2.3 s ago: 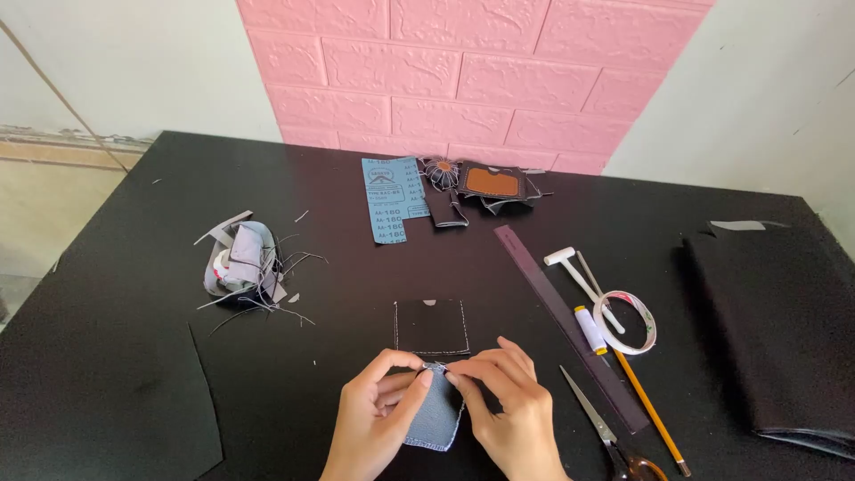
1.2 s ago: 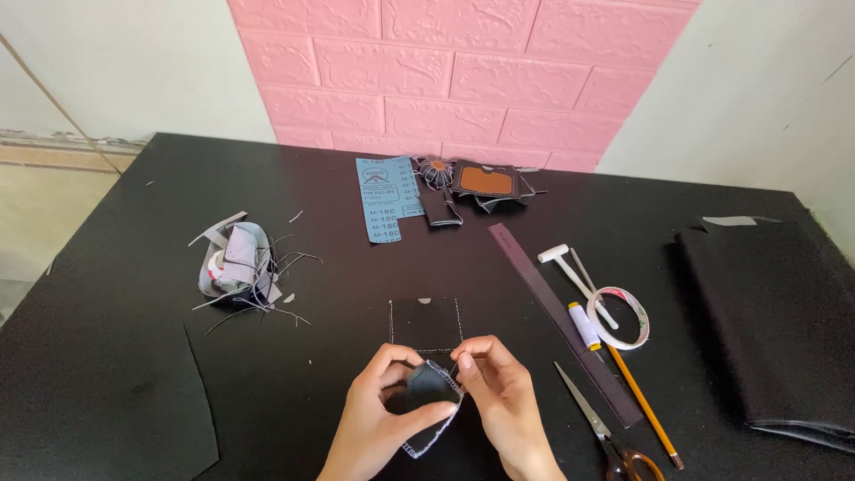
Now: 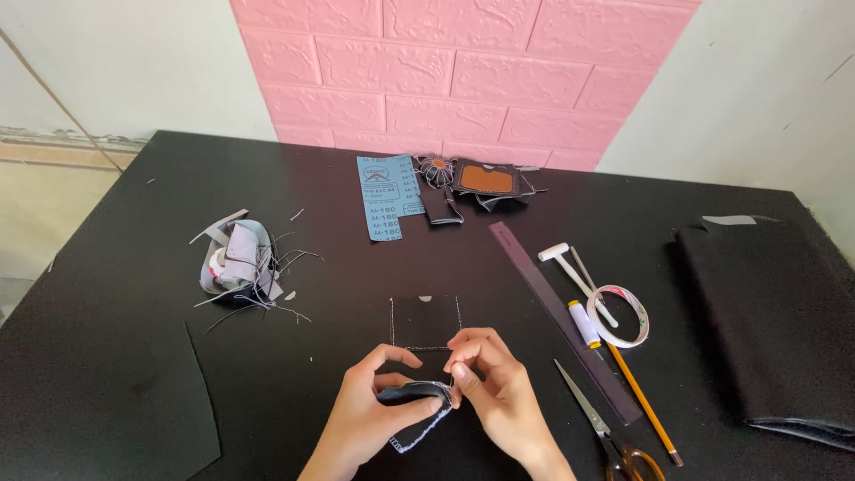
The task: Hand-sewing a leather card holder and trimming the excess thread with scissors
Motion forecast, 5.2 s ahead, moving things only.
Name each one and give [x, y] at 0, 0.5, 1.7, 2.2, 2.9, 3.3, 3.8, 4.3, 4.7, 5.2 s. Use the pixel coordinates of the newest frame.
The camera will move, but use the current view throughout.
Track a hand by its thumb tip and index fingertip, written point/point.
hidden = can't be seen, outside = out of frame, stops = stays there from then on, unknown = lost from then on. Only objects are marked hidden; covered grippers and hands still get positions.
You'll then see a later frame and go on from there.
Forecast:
black leather card holder with white edge stitching: [414, 412] [413, 421] [413, 417] [415, 417] [430, 434] [433, 449] [433, 420] [424, 381] [445, 361] [448, 366]
sewing needle with white thread: [452, 377] [475, 357] [516, 342] [522, 336] [484, 317] [464, 318] [495, 309] [490, 331] [449, 336] [448, 343]
left hand: [437, 402]/[422, 371] [444, 427]/[444, 418] [427, 385]/[403, 419] [432, 384]/[416, 418] [456, 414]/[457, 414] [464, 436]/[464, 439] [450, 393]/[460, 387] [413, 357]/[445, 343] [432, 338]/[433, 330] [440, 344]/[440, 343]
right hand: [454, 364]/[450, 376] [481, 344]/[475, 361] [522, 332]/[515, 343] [523, 333]/[527, 335] [477, 310]/[477, 322] [455, 306]/[461, 334] [488, 307]/[488, 305] [487, 346]/[483, 339] [457, 348]/[457, 350] [450, 354]/[448, 361]

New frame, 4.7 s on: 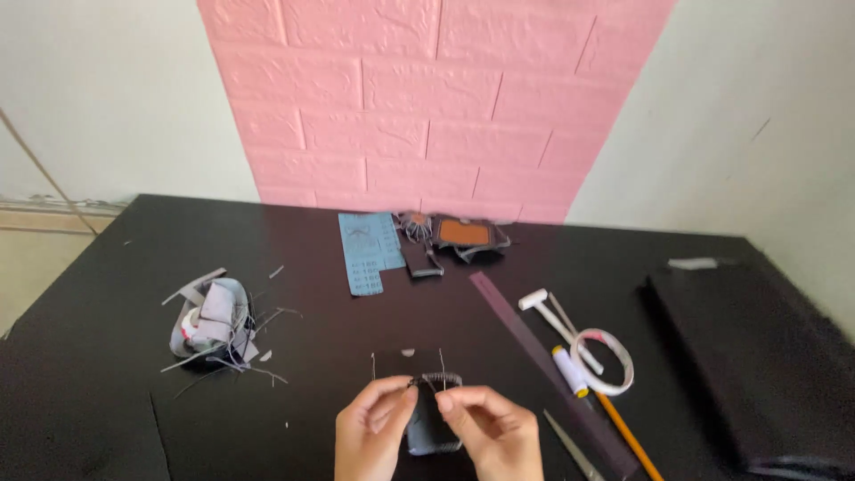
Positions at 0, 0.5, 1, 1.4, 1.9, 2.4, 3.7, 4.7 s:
black leather card holder with white edge stitching: [429, 417] [432, 421] [427, 423] [422, 435] [417, 435] [421, 448] [433, 476] [406, 457]
sewing needle with white thread: [432, 389] [431, 396] [431, 399] [432, 410] [427, 415] [435, 416] [450, 423] [440, 419]
left hand: [415, 392]/[415, 384] [422, 398]/[422, 397] [420, 399]/[419, 399] [410, 411]/[421, 413] [397, 422]/[420, 412] [407, 420]/[426, 418] [434, 431]/[440, 434] [415, 417]/[423, 410]
right hand: [440, 401]/[441, 404] [433, 409]/[431, 416] [436, 411]/[430, 419] [437, 420]/[430, 429] [431, 428]/[425, 432] [443, 427]/[438, 427] [458, 404]/[460, 420] [456, 417]/[449, 414]

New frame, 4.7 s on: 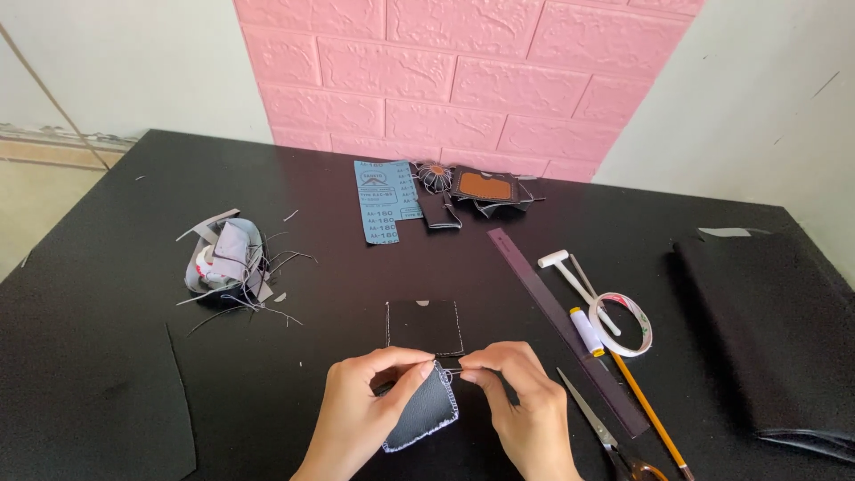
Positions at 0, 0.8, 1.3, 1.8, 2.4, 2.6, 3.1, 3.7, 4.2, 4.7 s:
black leather card holder with white edge stitching: [418, 405] [417, 405] [427, 414] [434, 419] [427, 411] [431, 418] [425, 386] [435, 379] [434, 384] [435, 387]
sewing needle with white thread: [454, 370] [453, 367] [446, 375] [499, 344] [517, 334] [526, 334] [496, 339] [452, 349] [442, 359] [442, 362]
left hand: [429, 367]/[437, 361] [428, 365]/[436, 360] [438, 371]/[444, 371] [444, 378]/[450, 385] [434, 373]/[441, 371] [445, 386]/[446, 389] [425, 351]/[430, 358] [425, 351]/[426, 354] [429, 355]/[430, 362] [432, 364]/[431, 365]
right hand: [471, 370]/[464, 365] [470, 371]/[467, 367] [452, 375]/[459, 369] [490, 356]/[514, 310] [519, 329]/[509, 343] [528, 329]/[517, 344] [503, 345]/[494, 330] [452, 362]/[455, 374] [446, 372]/[442, 375] [447, 375]/[442, 376]

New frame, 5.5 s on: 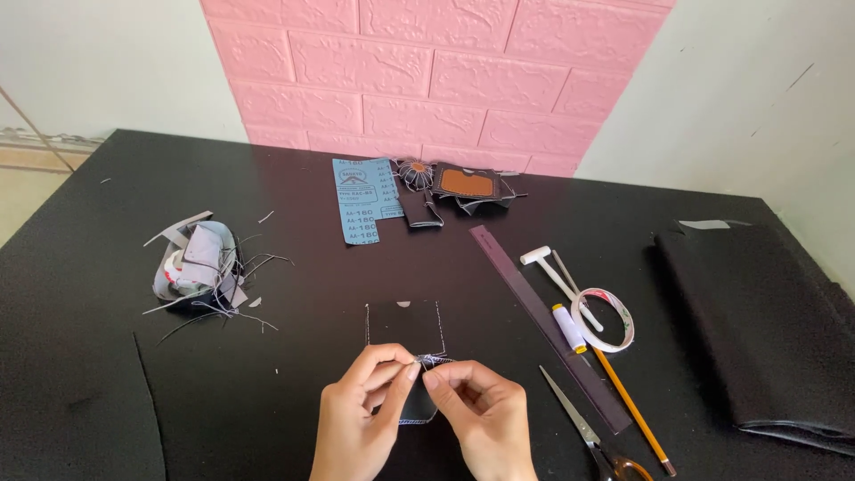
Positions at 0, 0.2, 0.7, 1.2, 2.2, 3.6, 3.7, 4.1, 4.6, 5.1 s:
black leather card holder with white edge stitching: [415, 393] [420, 398] [404, 384] [415, 406] [414, 427] [400, 424] [400, 424] [412, 429] stops
sewing needle with white thread: [423, 367] [430, 374] [418, 372] [434, 376] [464, 361] [434, 381] [430, 381] [433, 379] [505, 349] [515, 349]
left hand: [415, 368]/[413, 374] [413, 380]/[422, 377] [395, 368]/[409, 366] [411, 376]/[419, 380] [420, 388]/[430, 381] [414, 381]/[417, 351] [416, 381]/[419, 354] [422, 387]/[423, 357] [422, 389]/[423, 361] [422, 389]/[427, 392]
right hand: [429, 378]/[424, 382] [434, 380]/[429, 388] [419, 386]/[416, 394] [446, 370]/[441, 377] [469, 359]/[460, 355] [449, 372]/[442, 382] [443, 375]/[437, 385] [442, 372]/[433, 383] [492, 355]/[500, 349] [499, 360]/[515, 356]

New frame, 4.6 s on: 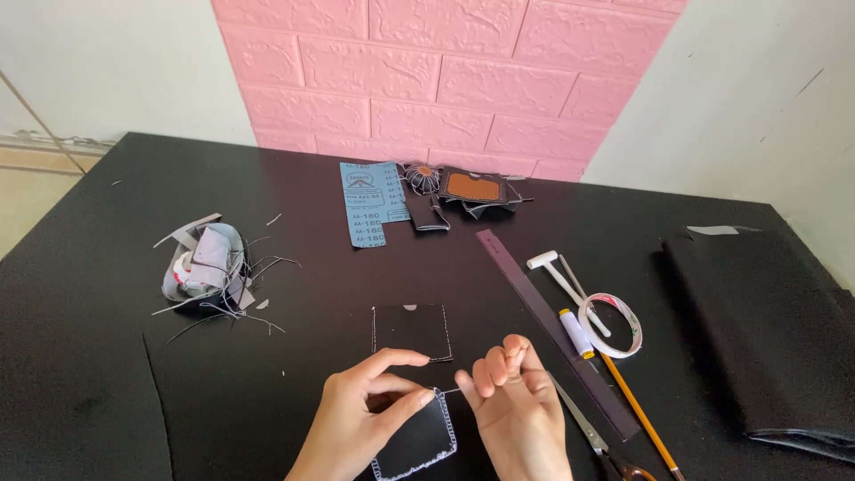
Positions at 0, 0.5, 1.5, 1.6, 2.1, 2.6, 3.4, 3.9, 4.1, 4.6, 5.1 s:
black leather card holder with white edge stitching: [413, 436] [416, 434] [406, 404] [406, 405] [405, 403] [407, 402] [415, 420] [422, 442] [425, 440] [405, 432] [397, 427]
sewing needle with white thread: [513, 354] [523, 354] [430, 373] [431, 374] [429, 377] [430, 377] [438, 383] [476, 371] [462, 370] [434, 388] [431, 382]
left hand: [430, 393]/[430, 365] [430, 393]/[435, 397] [417, 367]/[420, 367] [417, 366]/[422, 370] [416, 368]/[421, 374] [413, 371]/[420, 374] [424, 384]/[427, 395] [437, 397]/[438, 405] [440, 396]/[443, 399] [419, 388]/[432, 385] [415, 388]/[423, 371]
right hand: [500, 359]/[509, 354] [507, 365]/[523, 360] [434, 388]/[429, 395] [435, 386]/[431, 397] [432, 390]/[428, 400] [432, 391]/[429, 402] [443, 382]/[429, 382] [489, 359]/[478, 369] [470, 363]/[461, 373] [450, 381]/[437, 378] [452, 385]/[433, 379]

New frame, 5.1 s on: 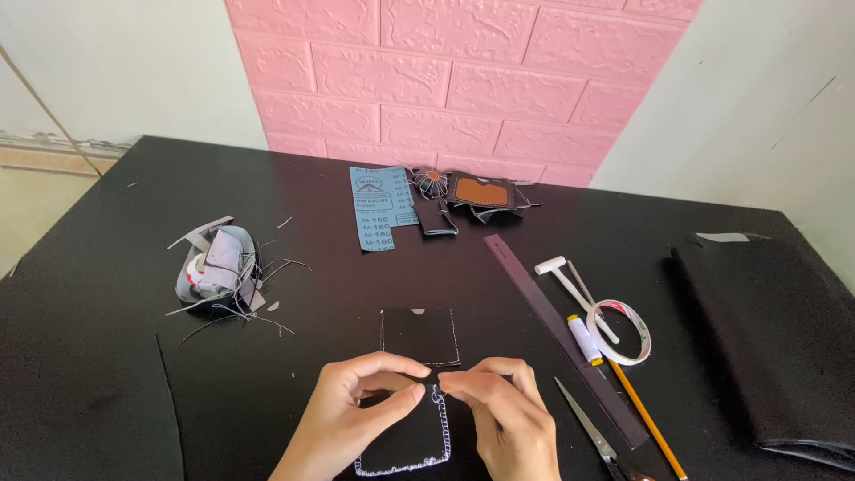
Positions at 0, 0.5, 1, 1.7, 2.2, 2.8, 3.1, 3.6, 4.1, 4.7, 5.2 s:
black leather card holder with white edge stitching: [403, 429] [403, 428] [405, 425] [409, 428] [411, 419] [409, 414] [411, 414] [415, 413] [414, 401] [419, 409] [422, 436]
sewing needle with white thread: [438, 385] [433, 384] [427, 397] [498, 361] [470, 370] [432, 374] [433, 374] [434, 379] [436, 376] [443, 380] [453, 390]
left hand: [422, 390]/[429, 374] [422, 390]/[429, 372] [419, 386]/[429, 371] [433, 393]/[439, 389] [419, 382]/[426, 395] [422, 371]/[426, 372] [421, 373]/[428, 373] [418, 379]/[427, 377] [408, 377]/[424, 377] [420, 381]/[430, 380] [439, 396]/[443, 402]
right hand: [459, 388]/[440, 382] [476, 394]/[434, 379] [441, 390]/[432, 389] [494, 367]/[494, 332] [475, 370]/[472, 371] [438, 386]/[433, 384] [439, 386]/[434, 383] [439, 390]/[433, 391] [444, 386]/[436, 378] [456, 378]/[443, 384] [462, 375]/[450, 391]

